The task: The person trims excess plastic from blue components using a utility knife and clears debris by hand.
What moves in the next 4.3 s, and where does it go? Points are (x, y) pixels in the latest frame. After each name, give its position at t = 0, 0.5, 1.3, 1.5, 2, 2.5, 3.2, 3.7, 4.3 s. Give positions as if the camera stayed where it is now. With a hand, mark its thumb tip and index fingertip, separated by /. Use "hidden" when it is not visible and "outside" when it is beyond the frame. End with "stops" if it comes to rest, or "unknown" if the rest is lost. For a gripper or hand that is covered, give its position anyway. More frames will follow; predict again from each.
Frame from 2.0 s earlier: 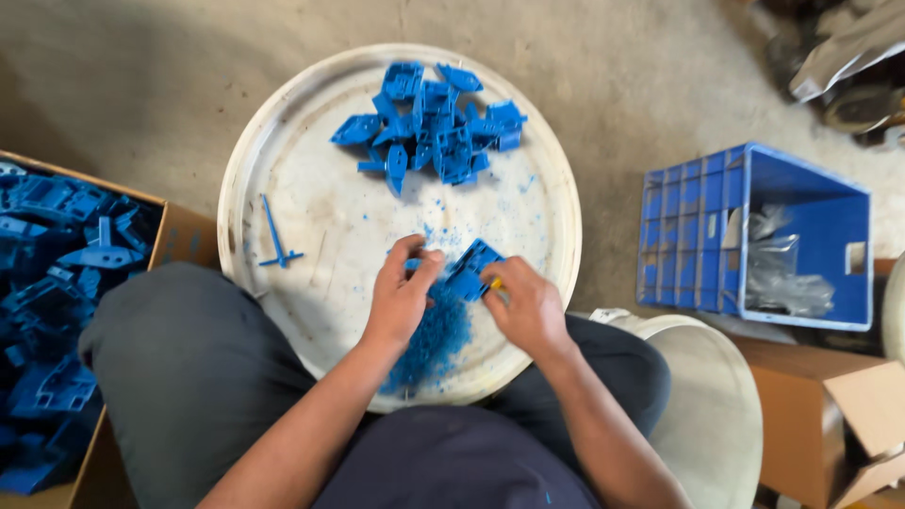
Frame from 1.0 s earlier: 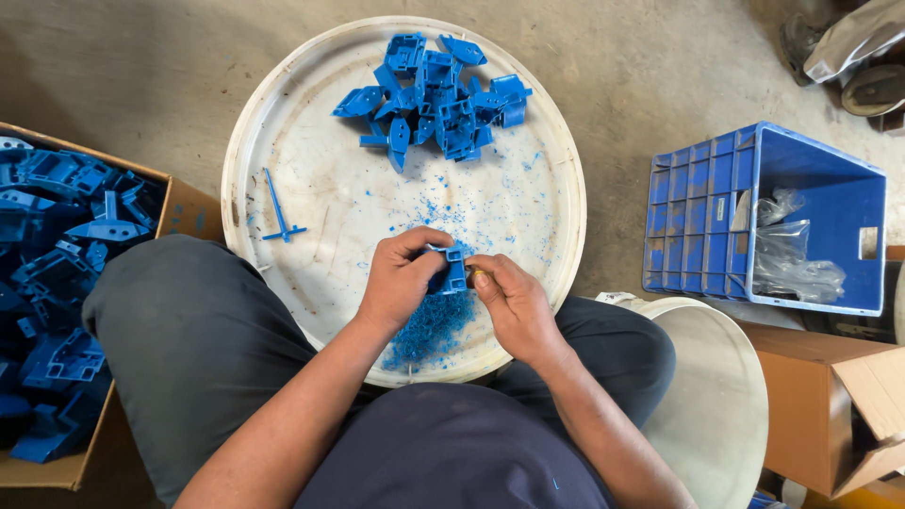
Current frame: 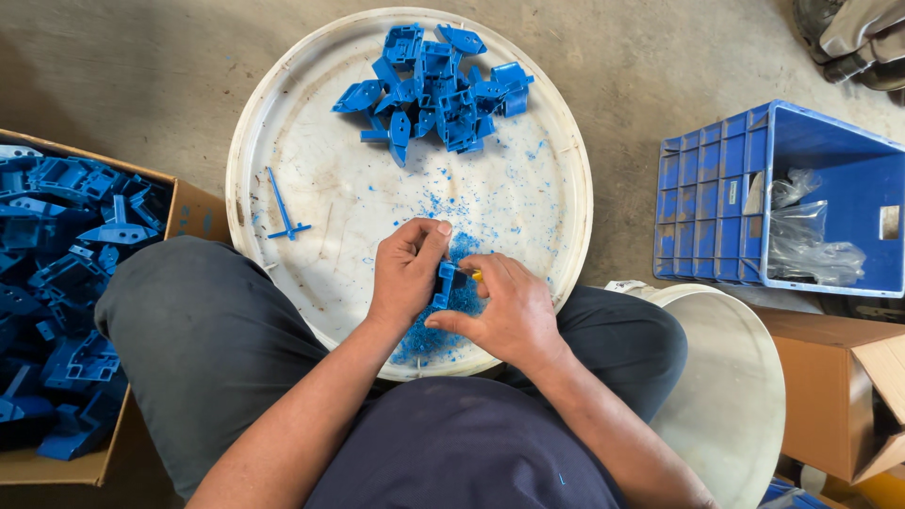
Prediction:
blue plastic component: (444, 283) (444, 283) (446, 287) (446, 286) (445, 279) (449, 264) (451, 262) (449, 262) (456, 268)
yellow utility knife: (477, 276) (476, 277) (466, 288) (465, 295) (463, 301) (482, 265) (480, 269) stops
left hand: (445, 228)/(451, 239) (450, 233)/(446, 240) (452, 235)/(443, 241) (451, 236)/(441, 238) (441, 229)/(436, 234) (429, 223)/(450, 249) (434, 226)/(455, 251) (436, 226)/(455, 253) (442, 230)/(443, 263)
right hand: (429, 325)/(465, 264) (430, 323)/(468, 271) (428, 321)/(471, 291) (425, 318)/(475, 305) (430, 310)/(469, 307) (444, 288)/(473, 264) (437, 294)/(480, 276) stops

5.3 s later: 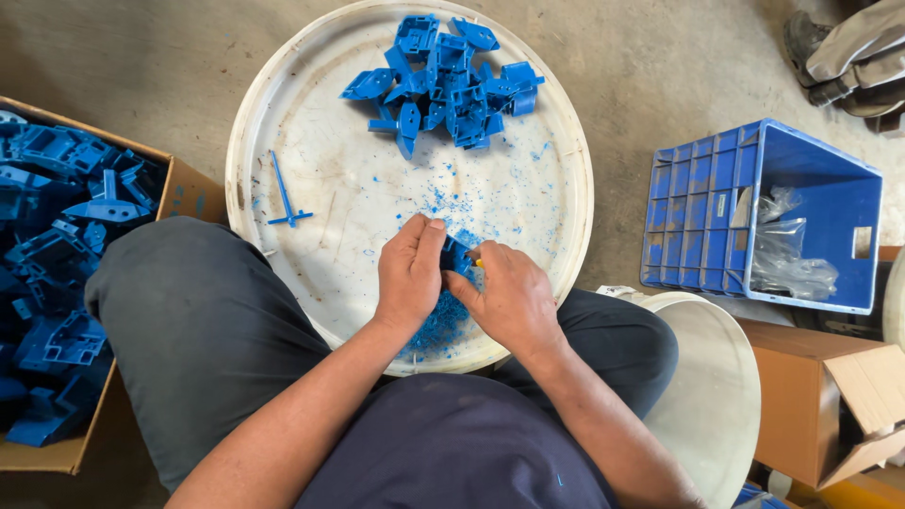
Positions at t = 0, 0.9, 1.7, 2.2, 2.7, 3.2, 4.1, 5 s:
blue plastic component: (455, 254) (461, 251) (447, 236) (455, 243) (453, 240) (446, 257) (450, 265) (449, 267)
yellow utility knife: (478, 262) (477, 266) (485, 266) (478, 271) (477, 273) (485, 270) (471, 267) (464, 278)
left hand: (438, 222)/(439, 253) (444, 221)/(436, 256) (441, 235)/(439, 236) (447, 254)/(442, 248) (450, 251)/(445, 246) (441, 218)/(442, 237) (450, 225)/(450, 251) (450, 223)/(448, 248)
right hand: (447, 279)/(477, 258) (448, 279)/(482, 273) (446, 273)/(476, 273) (441, 274)/(476, 274) (444, 269)/(477, 283) (442, 290)/(475, 274) (426, 307)/(472, 273) (427, 308)/(463, 279)

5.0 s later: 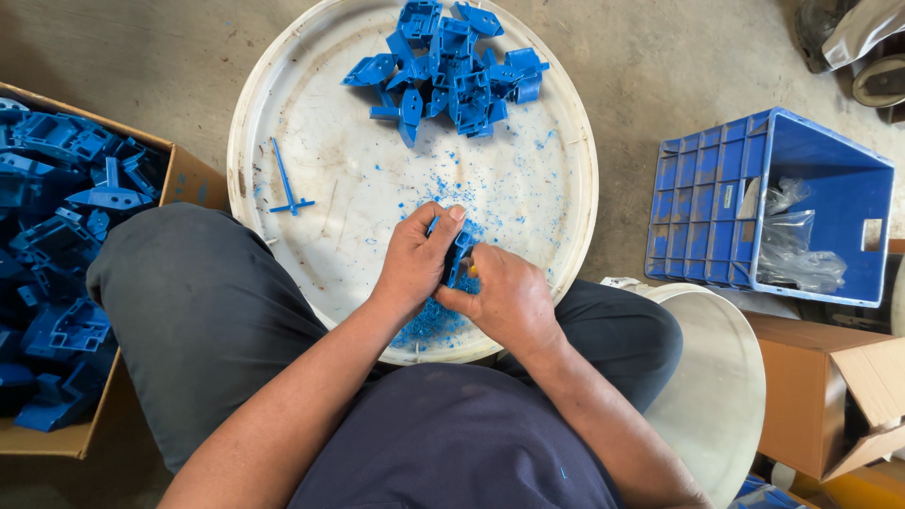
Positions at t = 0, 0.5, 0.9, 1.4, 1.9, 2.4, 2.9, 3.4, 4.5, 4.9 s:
blue plastic component: (458, 256) (458, 255) (458, 253) (459, 252) (458, 248) (457, 250) (448, 240) (449, 239) (451, 260) (450, 260)
yellow utility knife: (472, 267) (474, 265) (474, 261) (469, 263) (465, 268) (467, 280) (477, 262) (473, 266) (470, 227) (469, 253)
left hand: (459, 211)/(456, 237) (461, 211)/(459, 236) (460, 210)/(458, 235) (458, 208)/(456, 234) (452, 204)/(452, 232) (443, 203)/(443, 233) (417, 206)/(425, 204) (418, 208)/(424, 208) (446, 206)/(444, 226) (445, 207)/(442, 228)
right hand: (436, 297)/(472, 269) (438, 296)/(474, 269) (439, 294)/(477, 267) (433, 292)/(474, 272) (431, 292)/(472, 276) (434, 289)/(476, 289) (437, 273)/(471, 270) (440, 265)/(475, 277) (472, 227)/(483, 230) (466, 255)/(476, 259)

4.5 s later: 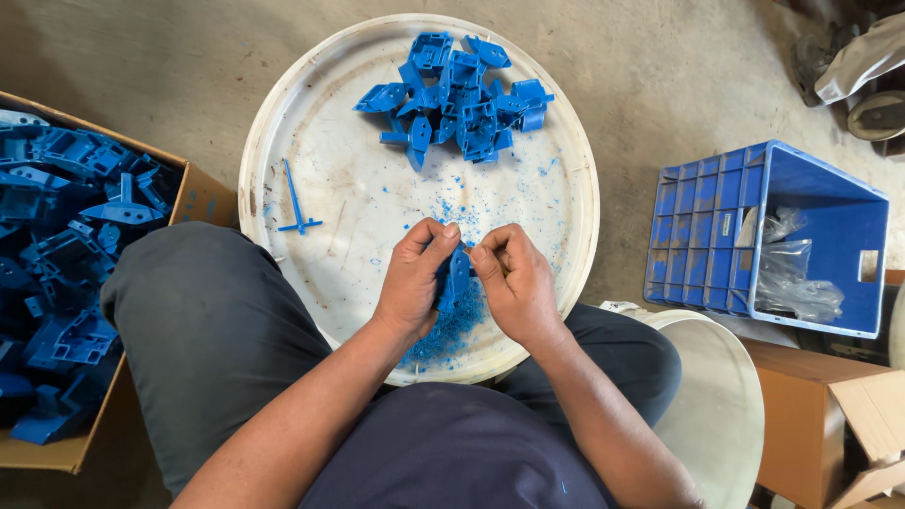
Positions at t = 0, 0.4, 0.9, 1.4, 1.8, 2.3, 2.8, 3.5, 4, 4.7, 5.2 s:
blue plastic component: (454, 280) (453, 279) (452, 268) (452, 264) (454, 263) (452, 264) (450, 268) (450, 271) (454, 275) (466, 264) (454, 285)
yellow utility knife: (474, 249) (472, 274) (484, 287) (478, 284) (477, 280) (483, 281) (481, 285) (506, 290) (496, 292) (508, 277) (478, 287)
left hand: (452, 228)/(449, 247) (450, 229)/(447, 248) (443, 223)/(438, 234) (453, 226)/(442, 239) (456, 225)/(439, 245) (455, 223)/(439, 245) (461, 229)/(442, 250) (465, 234)/(444, 250) (472, 239)/(452, 249) (462, 241)/(456, 223) (467, 240)/(462, 239)
right hand: (476, 249)/(487, 252) (469, 275)/(478, 280) (446, 306)/(473, 276) (442, 298)/(474, 283) (443, 294)/(473, 272) (443, 298)/(472, 275) (439, 306)/(471, 278) (439, 310)/(478, 308) (437, 314)/(476, 294) (482, 272)/(492, 266) (432, 326)/(471, 283)

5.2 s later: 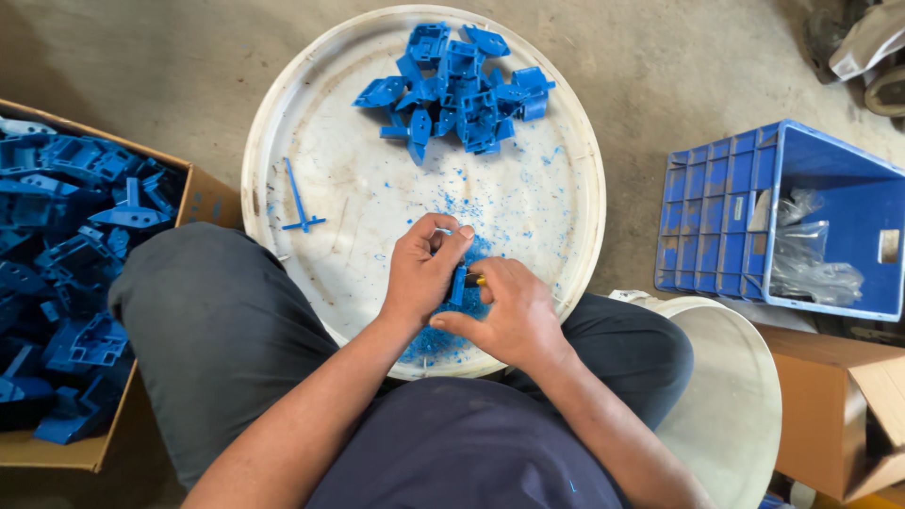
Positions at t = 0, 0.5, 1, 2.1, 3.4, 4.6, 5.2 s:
blue plastic component: (457, 280) (456, 287) (456, 289) (456, 283) (455, 280) (470, 263) (470, 270)
yellow utility knife: (481, 281) (480, 284) (474, 294) (470, 305) (469, 306) (496, 269) (491, 277)
left hand: (469, 234)/(463, 234) (471, 238)/(468, 241) (472, 239)/(467, 242) (470, 235)/(463, 240) (468, 232)/(459, 235) (457, 234)/(467, 254) (462, 235)/(464, 264)
right hand: (436, 323)/(473, 278) (433, 325)/(478, 289) (432, 321)/(477, 297) (431, 314)/(478, 311) (430, 315)/(480, 313) (451, 302)/(492, 271) (444, 311)/(496, 286)

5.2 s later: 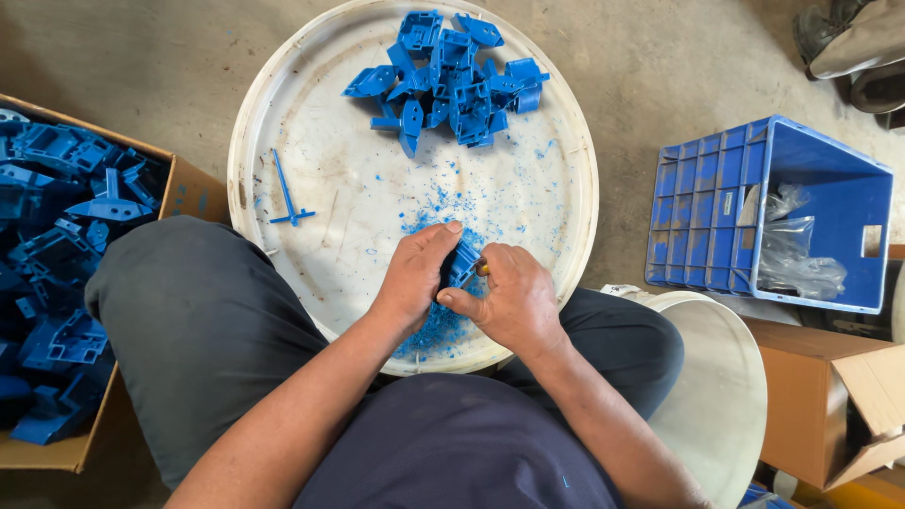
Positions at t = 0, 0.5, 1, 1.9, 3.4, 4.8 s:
blue plastic component: (461, 262) (463, 261) (449, 238) (455, 238) (450, 269) (453, 269)
left hand: (453, 226)/(455, 256) (456, 225)/(452, 259) (446, 233)/(447, 240) (456, 249)/(447, 246) (451, 215)/(439, 245) (453, 217)/(440, 246)
right hand: (435, 304)/(488, 278) (442, 288)/(482, 286) (449, 273)/(480, 274) (453, 269)/(480, 282) (462, 277)/(465, 270) (462, 277)/(467, 262)

